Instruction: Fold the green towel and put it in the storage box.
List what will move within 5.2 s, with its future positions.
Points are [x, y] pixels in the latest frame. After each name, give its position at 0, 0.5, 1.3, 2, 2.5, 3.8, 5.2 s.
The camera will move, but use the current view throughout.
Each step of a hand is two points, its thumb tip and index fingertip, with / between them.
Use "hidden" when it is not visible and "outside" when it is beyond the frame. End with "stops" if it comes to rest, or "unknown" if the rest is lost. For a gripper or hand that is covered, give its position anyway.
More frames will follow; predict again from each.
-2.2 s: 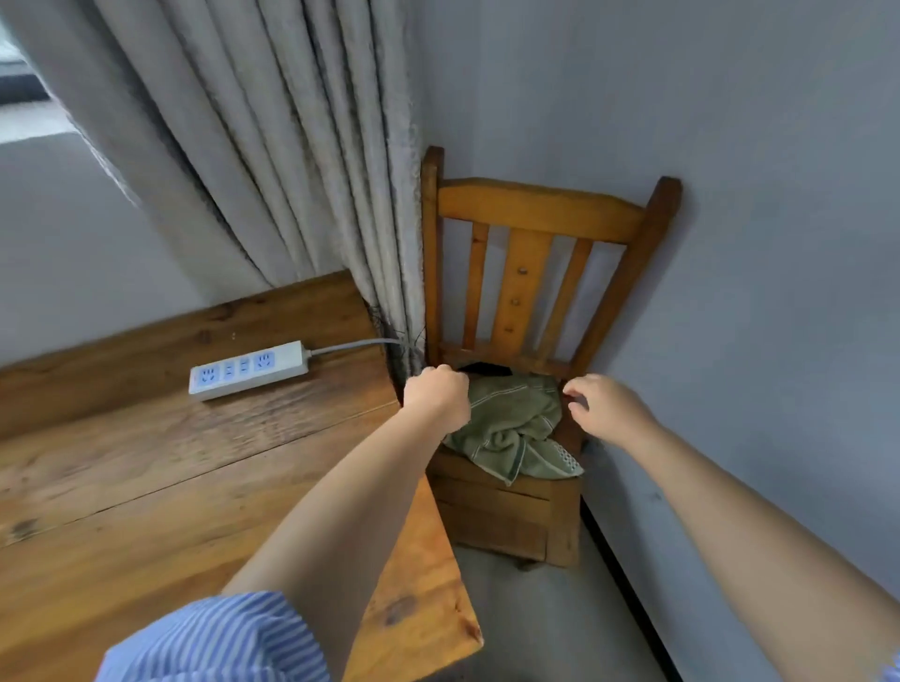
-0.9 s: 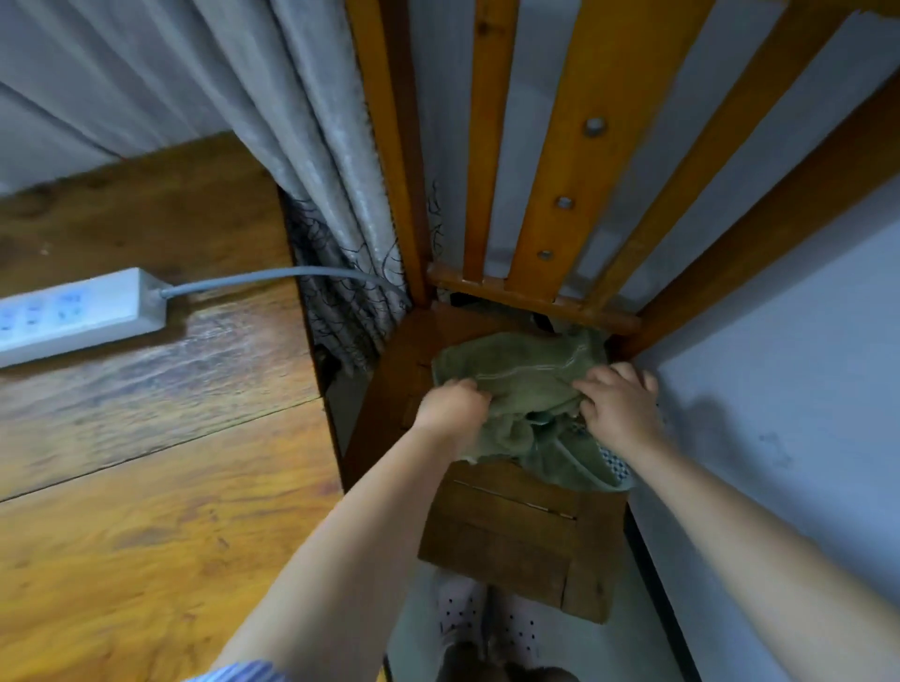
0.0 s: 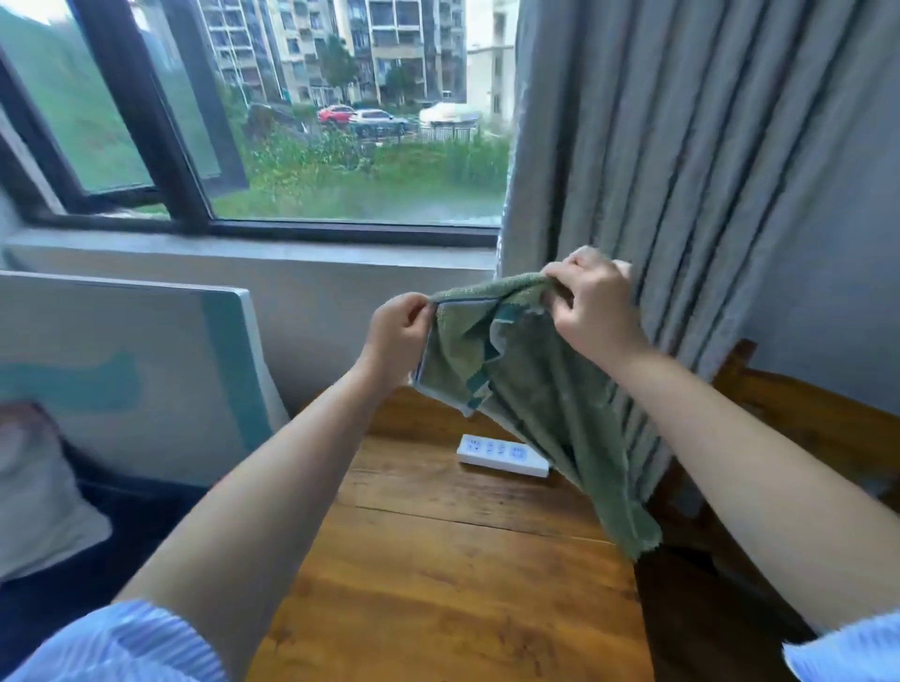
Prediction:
green striped towel: [541, 377] [339, 458] [374, 615] [369, 612] [372, 626] [323, 367] [373, 609]
left hand: [426, 304]/[435, 310] [246, 386]/[251, 398] [304, 568]/[299, 574] [293, 575]/[283, 584] [298, 574]/[297, 582] [212, 342]/[206, 349] [264, 598]/[262, 600]
right hand: [554, 289]/[541, 279] [352, 381]/[346, 371] [417, 560]/[425, 539] [399, 661]/[391, 640] [401, 561]/[415, 557] [420, 313]/[414, 298] [451, 554]/[452, 547]

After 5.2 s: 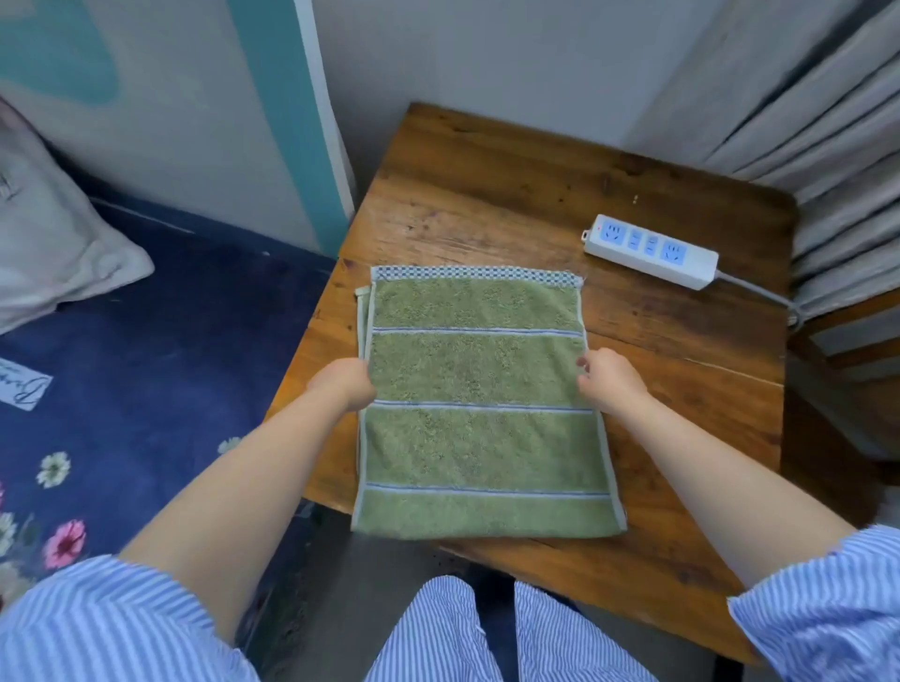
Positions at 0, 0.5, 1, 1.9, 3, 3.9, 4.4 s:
green striped towel: [481, 405] [484, 397] [482, 390] [481, 396] [478, 390] [481, 391] [547, 121]
left hand: [364, 383]/[359, 381] [388, 270]/[390, 264] [404, 268]/[404, 271] [371, 299]/[366, 303] [390, 304]/[381, 299] [361, 246]/[359, 247] outside
right hand: [586, 371]/[579, 359] [563, 290]/[553, 259] [569, 281]/[565, 281] [545, 283]/[545, 285] [562, 281]/[553, 287] [645, 285]/[642, 291] outside

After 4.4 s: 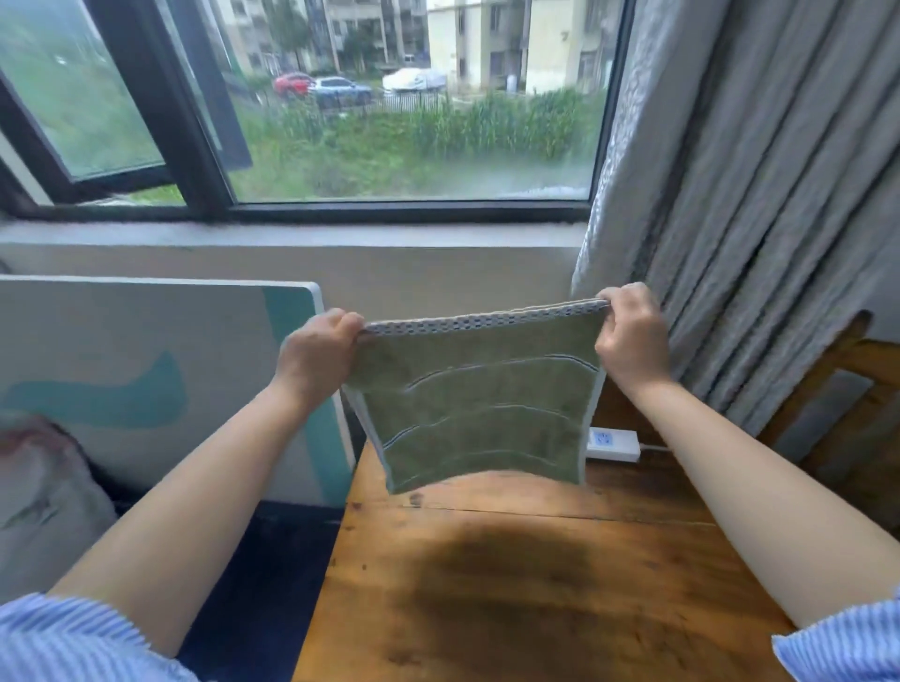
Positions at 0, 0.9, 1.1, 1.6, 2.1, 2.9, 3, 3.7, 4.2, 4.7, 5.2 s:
green striped towel: [481, 397] [466, 435] [448, 375] [445, 519] [443, 578] [448, 570] [449, 570] [448, 569] [445, 534] [440, 546] [441, 566]
left hand: [363, 336]/[345, 340] [344, 347]/[351, 342] [326, 337]/[333, 331] [335, 587]/[339, 584] outside [413, 491]/[412, 474] [421, 489]/[418, 469] [379, 483]/[374, 464] [362, 452]/[365, 451] [326, 541]/[337, 536] [338, 611]/[354, 609]
right hand: [618, 314]/[604, 297] [584, 336]/[568, 328] [572, 323]/[561, 317] [558, 578]/[556, 585] outside [447, 491]/[443, 467] [442, 490]/[442, 466] [510, 477]/[511, 455] [517, 440]/[514, 438] [551, 528]/[539, 522] [549, 613]/[538, 620]

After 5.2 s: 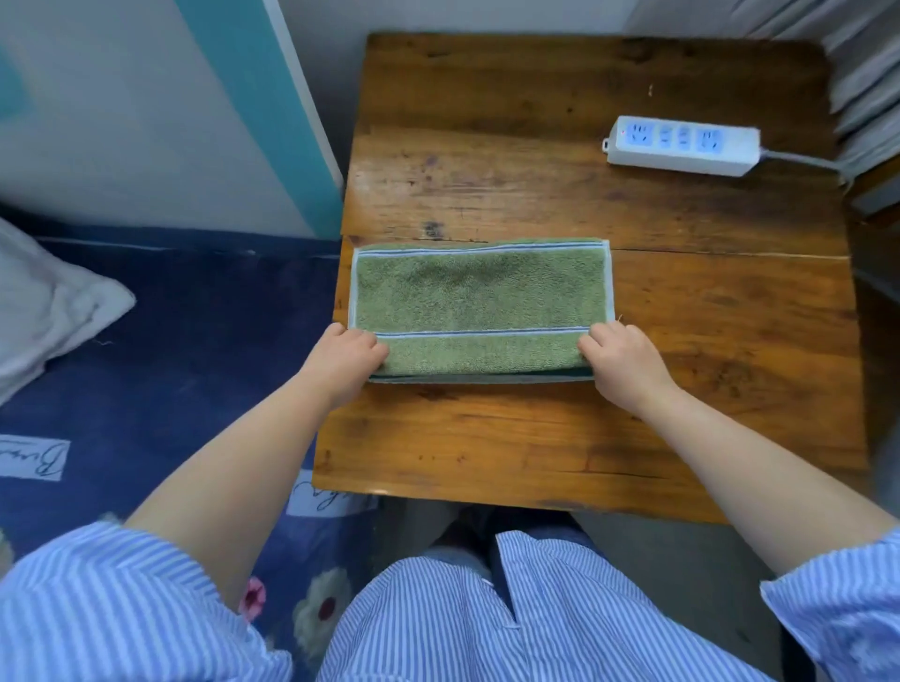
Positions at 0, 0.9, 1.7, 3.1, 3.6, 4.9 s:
green striped towel: [481, 309] [481, 312] [484, 315] [484, 301] [409, 288] [406, 309]
left hand: [358, 355]/[376, 352] [447, 278]/[451, 248] [387, 270]/[367, 245] [496, 310]/[477, 269] [317, 345]/[332, 337] [374, 342]/[375, 309]
right hand: [614, 358]/[600, 364] [513, 284]/[495, 257] [571, 259]/[584, 229] [574, 293]/[571, 282] [380, 323]/[378, 310] [431, 265]/[432, 232]

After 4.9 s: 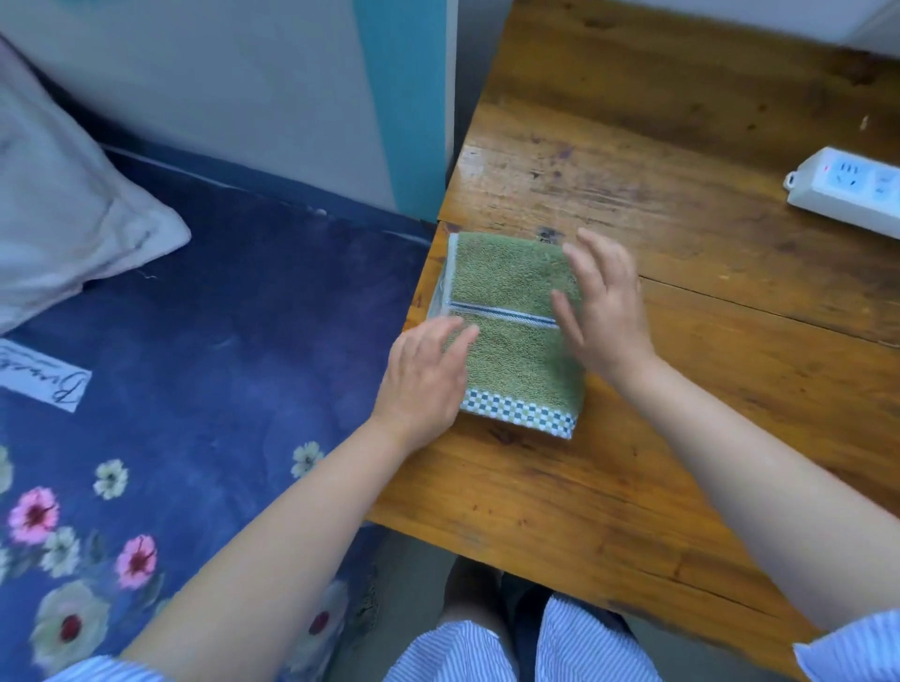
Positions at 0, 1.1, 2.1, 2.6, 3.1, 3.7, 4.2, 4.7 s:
green striped towel: [509, 332] [512, 382] outside hidden outside outside outside outside
left hand: [460, 363]/[472, 323] [420, 449]/[438, 396] outside unknown
right hand: [553, 286]/[563, 244] [575, 434]/[539, 414] outside unknown

